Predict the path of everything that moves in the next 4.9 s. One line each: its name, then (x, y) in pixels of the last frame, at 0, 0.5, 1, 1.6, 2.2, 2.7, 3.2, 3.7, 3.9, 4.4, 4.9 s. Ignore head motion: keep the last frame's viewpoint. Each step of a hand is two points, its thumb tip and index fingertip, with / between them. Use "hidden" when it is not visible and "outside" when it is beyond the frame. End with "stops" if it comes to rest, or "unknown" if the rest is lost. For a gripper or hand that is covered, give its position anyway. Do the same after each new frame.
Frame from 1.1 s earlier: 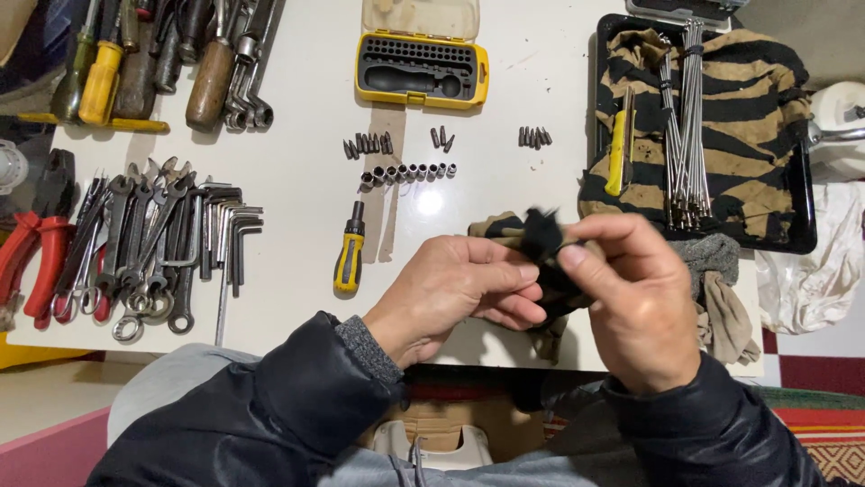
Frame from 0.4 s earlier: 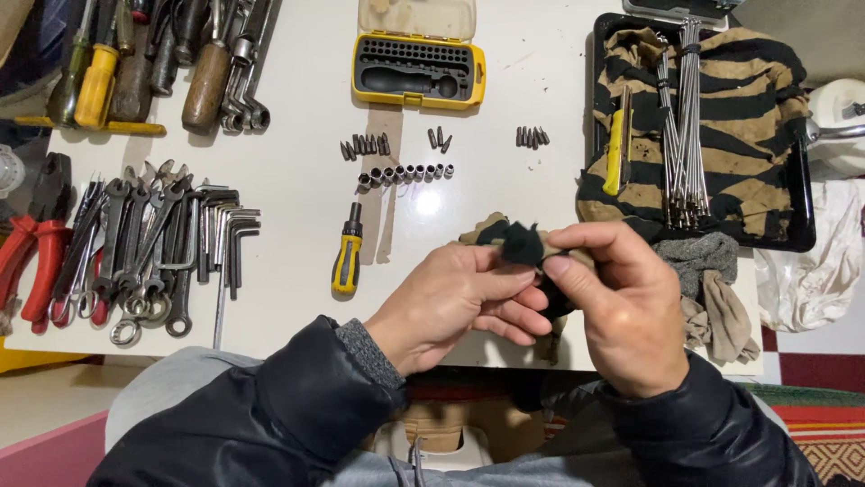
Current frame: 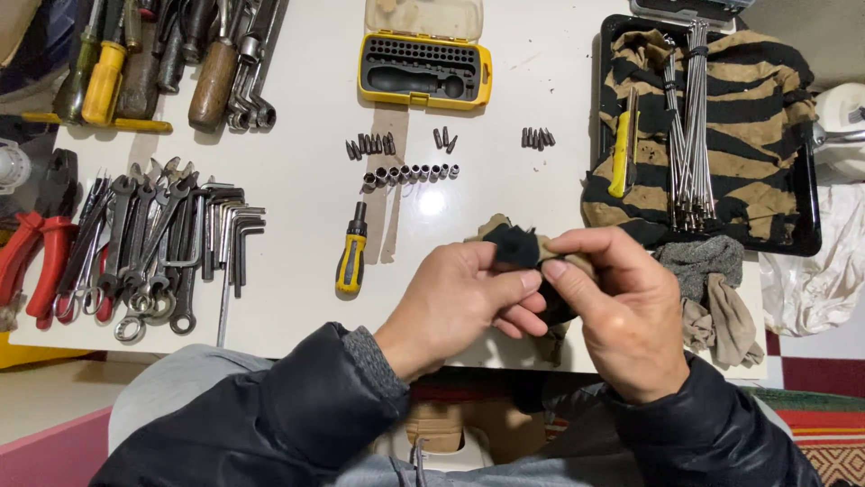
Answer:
black and tan striped rag: (538, 268) (535, 267) (533, 275) (537, 281) (532, 284) (535, 292) (519, 270) (515, 297) (513, 301) (515, 295) (537, 290)
left hand: (542, 281)/(541, 280) (534, 275)/(541, 284) (525, 273)/(529, 278) (527, 277)/(516, 306) (508, 292)/(506, 288) (524, 260)/(507, 268) (500, 244)/(494, 274) (498, 274)/(489, 285) (499, 263)/(483, 282) (500, 264)/(495, 281) (527, 274)/(524, 303)
right hand: (552, 267)/(552, 249) (550, 269)/(544, 244) (549, 274)/(531, 258) (544, 276)/(533, 267) (542, 283)/(535, 271) (548, 259)/(535, 256) (550, 253)/(539, 228) (524, 269)/(519, 267) (523, 274)/(512, 257) (532, 281)/(523, 269) (566, 295)/(549, 276)

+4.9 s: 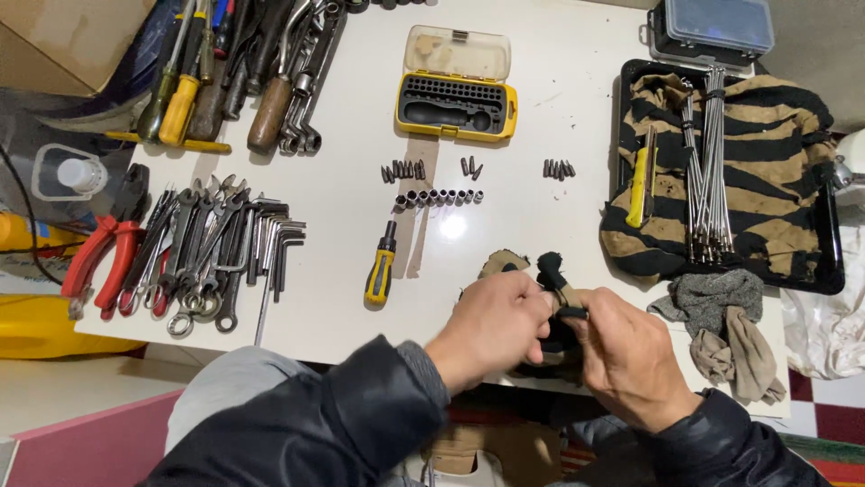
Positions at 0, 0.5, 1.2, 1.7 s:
black and tan striped rag: (557, 314) (571, 310) (550, 331) (550, 318)
left hand: (548, 298)/(544, 325) (550, 287)/(540, 298) (545, 308)/(537, 318) (545, 306)/(544, 322)
right hand: (584, 320)/(568, 301) (611, 277)/(587, 287) (563, 306)/(547, 316) (578, 315)/(566, 308)

